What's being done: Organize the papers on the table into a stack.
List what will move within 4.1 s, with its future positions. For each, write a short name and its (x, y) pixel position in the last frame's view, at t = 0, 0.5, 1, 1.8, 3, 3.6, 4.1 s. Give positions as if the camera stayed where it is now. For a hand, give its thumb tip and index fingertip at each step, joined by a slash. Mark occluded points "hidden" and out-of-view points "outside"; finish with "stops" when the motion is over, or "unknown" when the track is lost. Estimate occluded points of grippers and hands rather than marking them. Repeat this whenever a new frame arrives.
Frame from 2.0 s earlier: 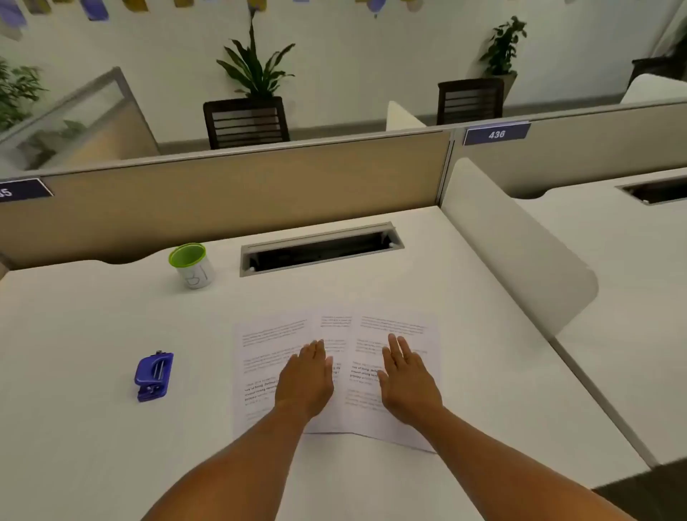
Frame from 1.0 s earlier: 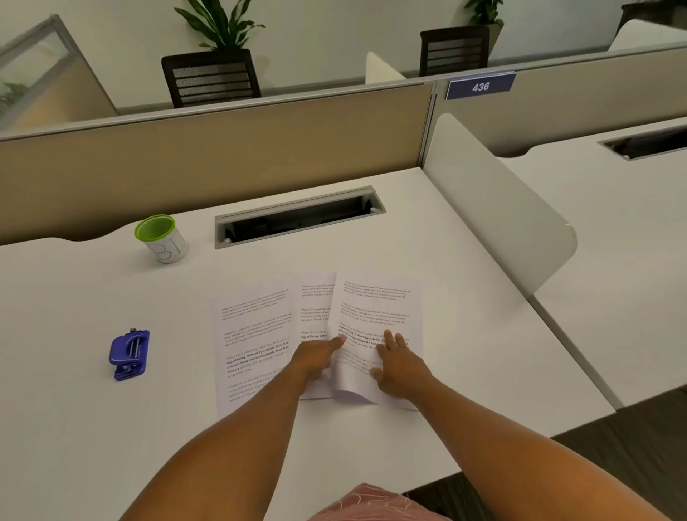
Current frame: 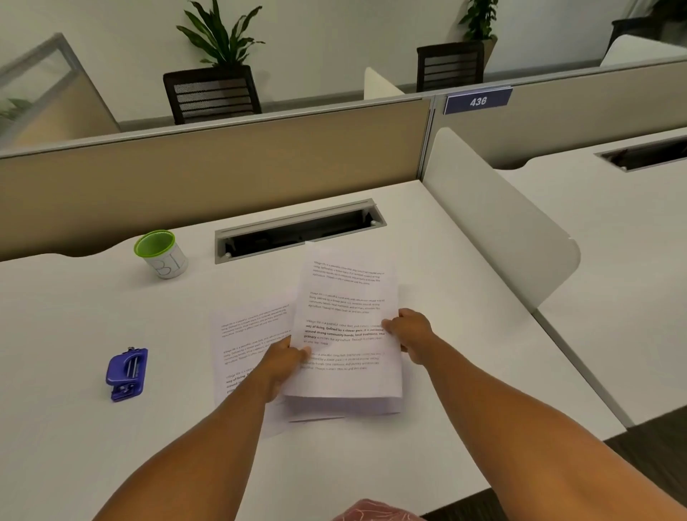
printed paper sheet: (346, 322) (364, 308) (372, 308) (348, 308) (321, 315) (318, 319) (313, 312)
printed paper sheet: (327, 408) (327, 408) (311, 340) (294, 304) hidden hidden hidden
printed paper sheet: (255, 357) (255, 357) (255, 357) (255, 357) (256, 368) (256, 351) (257, 337)
left hand: (310, 350)/(311, 341) (317, 356)/(274, 350) (319, 367)/(286, 354) (304, 329)/(304, 323) (253, 361)/(207, 374) (239, 342)/(245, 344) (267, 316)/(272, 313)
right hand: (384, 325)/(384, 322) (404, 316)/(401, 311) (411, 316)/(405, 310) (387, 313)/(386, 307) (362, 314)/(357, 306) (359, 314)/(355, 307) (360, 309)/(352, 297)

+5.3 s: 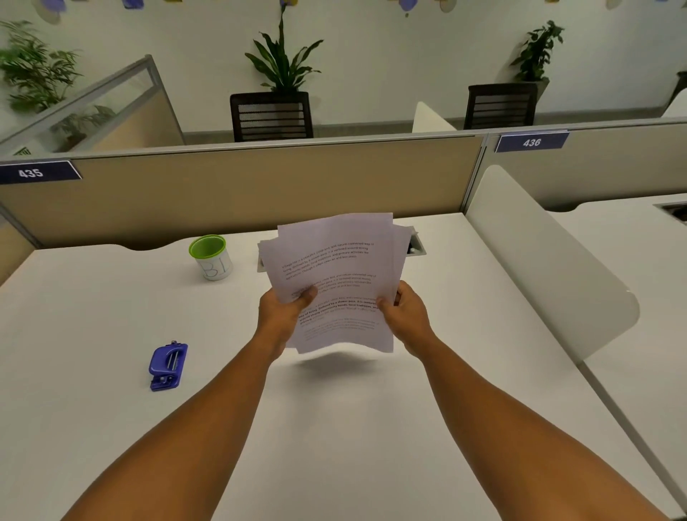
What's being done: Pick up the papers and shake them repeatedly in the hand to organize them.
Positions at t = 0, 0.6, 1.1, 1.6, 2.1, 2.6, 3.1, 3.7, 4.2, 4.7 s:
printed paper sheet: (337, 284) (341, 310) (340, 315) (365, 281) (357, 272) (333, 295) (344, 321) (338, 323) (356, 291) (333, 286)
left hand: (315, 288)/(305, 279) (319, 306)/(304, 290) (312, 312)/(306, 304) (294, 309)/(284, 300) (323, 314)/(311, 296) (288, 307)/(280, 297) (298, 330)/(288, 315) (288, 313)/(282, 307) (273, 306)/(267, 299) (313, 299)/(301, 285)
right hand: (378, 296)/(379, 287) (376, 317)/(382, 297) (377, 317)/(378, 301) (393, 308)/(398, 290) (377, 308)/(385, 288) (405, 316)/(418, 302) (400, 340)/(402, 322) (400, 321)/(399, 312) (410, 310)/(413, 300) (381, 330)/(384, 309)

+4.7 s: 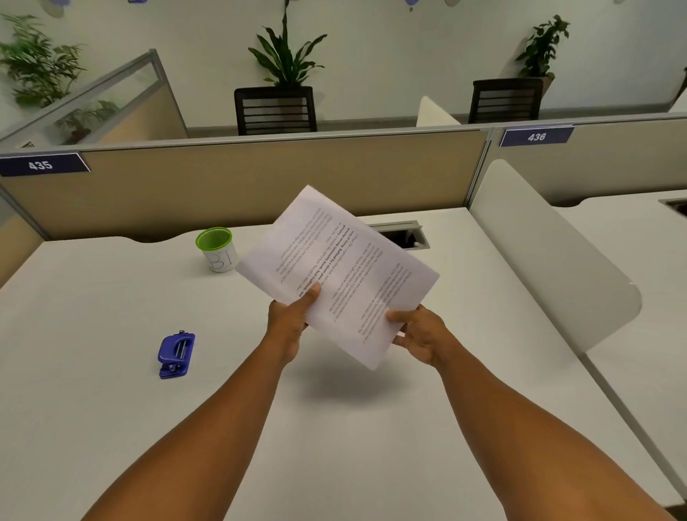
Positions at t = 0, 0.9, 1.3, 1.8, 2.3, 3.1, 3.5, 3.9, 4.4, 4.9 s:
printed paper sheet: (339, 276) (354, 308) (351, 306) (365, 281) (387, 250) (346, 282) (355, 309) (352, 321) (349, 316) (345, 317)
left hand: (319, 288)/(307, 275) (329, 293)/(322, 277) (325, 295)/(320, 279) (312, 288)/(307, 279) (307, 294)/(297, 284) (287, 287)/(288, 284) (293, 310)/(295, 306) (298, 327)/(294, 319) (295, 313)/(289, 305) (287, 312)/(284, 304)
right hand: (386, 320)/(388, 300) (383, 324)/(384, 307) (383, 318)/(384, 301) (393, 293)/(396, 284) (401, 286)/(408, 270) (416, 307)/(427, 295) (408, 331)/(410, 310) (405, 333)/(407, 314) (402, 321)/(405, 306) (407, 314)/(405, 305)

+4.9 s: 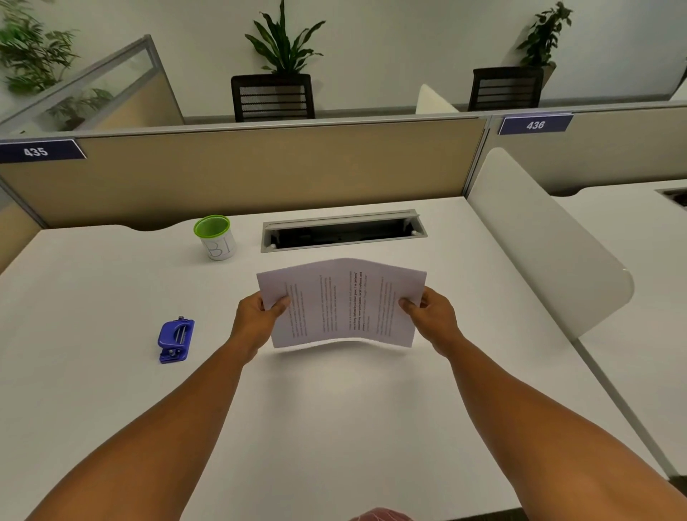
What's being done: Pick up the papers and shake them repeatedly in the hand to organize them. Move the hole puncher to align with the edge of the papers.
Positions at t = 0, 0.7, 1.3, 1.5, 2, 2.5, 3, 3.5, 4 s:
printed paper sheet: (342, 302) (358, 277) (344, 259) (342, 259) (337, 272) (346, 304) (354, 309) (343, 312) (335, 313)
left hand: (285, 297)/(282, 290) (273, 274)/(266, 270) (317, 265)/(310, 254) (314, 265)/(309, 255) (304, 267)/(304, 260) (316, 285)/(317, 283) (281, 291)/(283, 290) (190, 307)/(189, 308) (158, 328)/(162, 341)
right hand: (403, 299)/(402, 291) (422, 279)/(421, 275) (395, 294)/(400, 275) (390, 304)/(395, 285) (396, 297)/(399, 289) (383, 291)/(381, 287) (388, 298)/(387, 293) (376, 304)/(374, 299) (368, 303)/(365, 298)

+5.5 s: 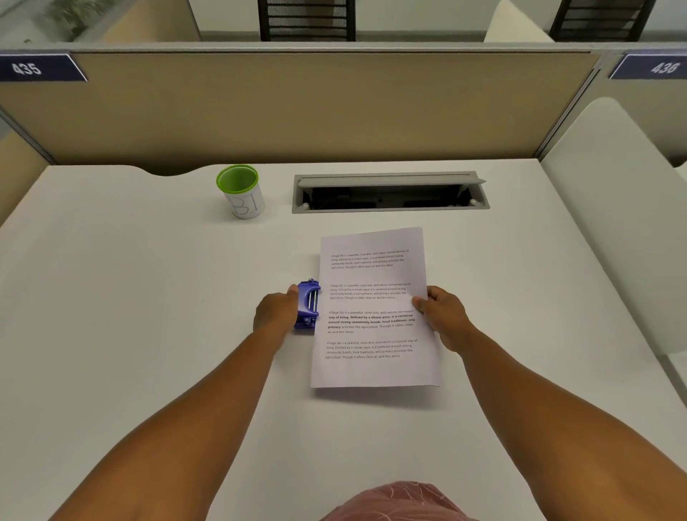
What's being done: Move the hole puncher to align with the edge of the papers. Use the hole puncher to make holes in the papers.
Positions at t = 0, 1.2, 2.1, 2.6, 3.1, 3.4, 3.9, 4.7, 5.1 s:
left hand: (290, 288)/(292, 313) (299, 290)/(301, 314) (300, 292)/(303, 312) (313, 293)/(308, 306) (316, 301)/(305, 301) (315, 301)/(300, 298) (313, 303)/(299, 299) (314, 302)/(298, 298) (319, 299)/(303, 298)
right hand: (416, 299)/(411, 295) (424, 301)/(417, 294) (425, 308)/(420, 317) (413, 296)/(419, 292) (365, 304)/(372, 293) stops

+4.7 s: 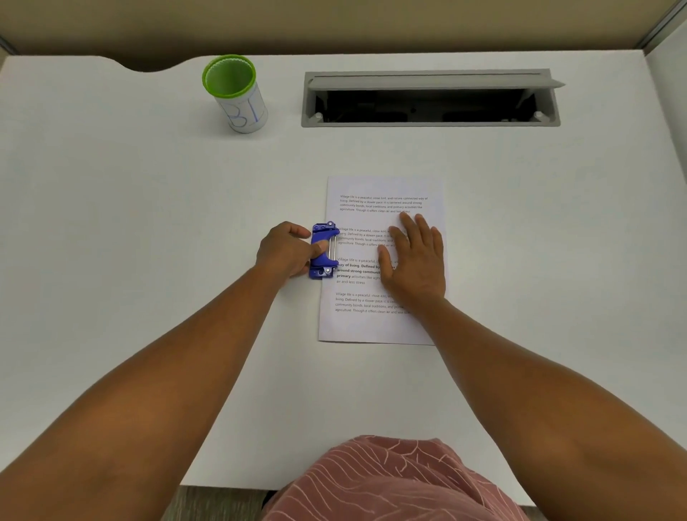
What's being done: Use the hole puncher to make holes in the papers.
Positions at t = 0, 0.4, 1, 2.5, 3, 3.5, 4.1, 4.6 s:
left hand: (325, 242)/(308, 236) (331, 239)/(312, 237) (342, 282)/(314, 289) (318, 239)/(314, 255) (320, 241)/(307, 241) (320, 239)/(314, 245) (340, 282)/(315, 278) (342, 292)/(343, 286)
right hand: (385, 249)/(395, 231) (383, 246)/(394, 229) (421, 266)/(443, 244) (426, 276)/(445, 262) (410, 283)/(439, 255) (410, 284)/(442, 259) (421, 287)/(449, 274) (434, 287)/(461, 281)

